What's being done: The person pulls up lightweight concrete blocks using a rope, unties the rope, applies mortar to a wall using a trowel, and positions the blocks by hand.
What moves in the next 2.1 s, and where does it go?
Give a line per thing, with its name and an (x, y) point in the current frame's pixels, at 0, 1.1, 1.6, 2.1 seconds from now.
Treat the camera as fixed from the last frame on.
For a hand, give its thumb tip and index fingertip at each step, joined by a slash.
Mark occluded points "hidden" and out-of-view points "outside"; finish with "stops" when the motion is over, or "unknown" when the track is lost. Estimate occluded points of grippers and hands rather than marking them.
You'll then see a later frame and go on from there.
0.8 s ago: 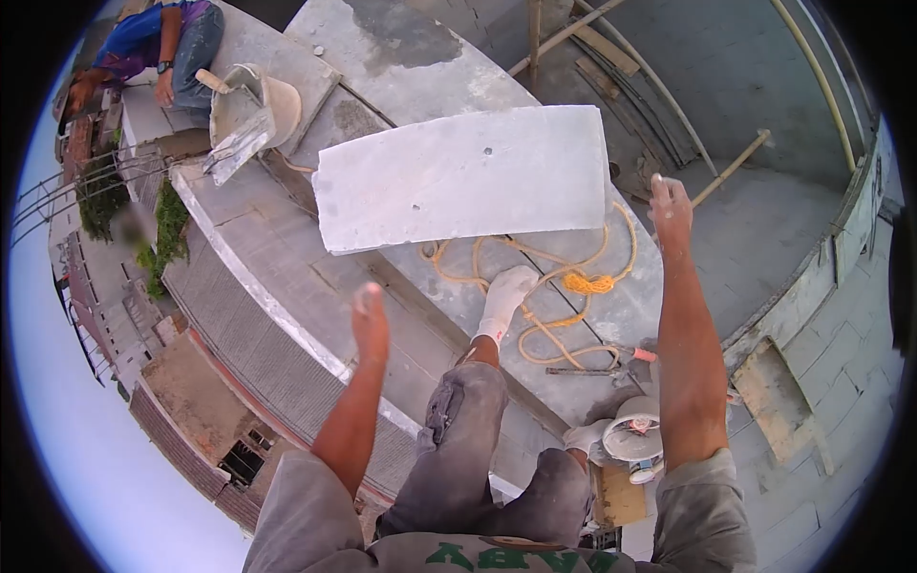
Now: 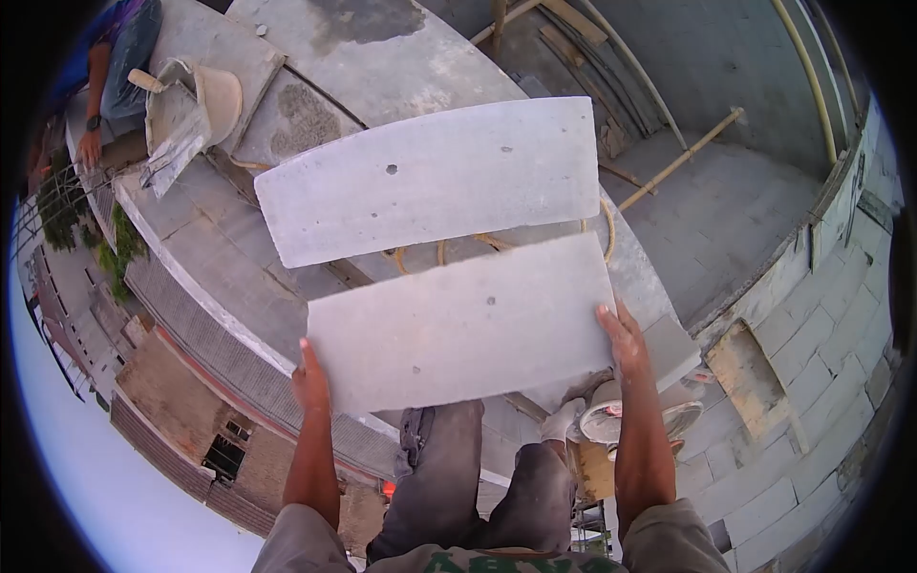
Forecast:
white lightweight concrete block: (458, 324) (454, 269) (461, 269) (503, 325)
left hand: (306, 339)/(312, 353) (322, 281)/(340, 285) (324, 280)/(340, 282) (333, 282)/(357, 286)
right hand: (603, 305)/(603, 287) (580, 239)/(600, 228) (479, 276)/(459, 248) (530, 358)/(530, 318)

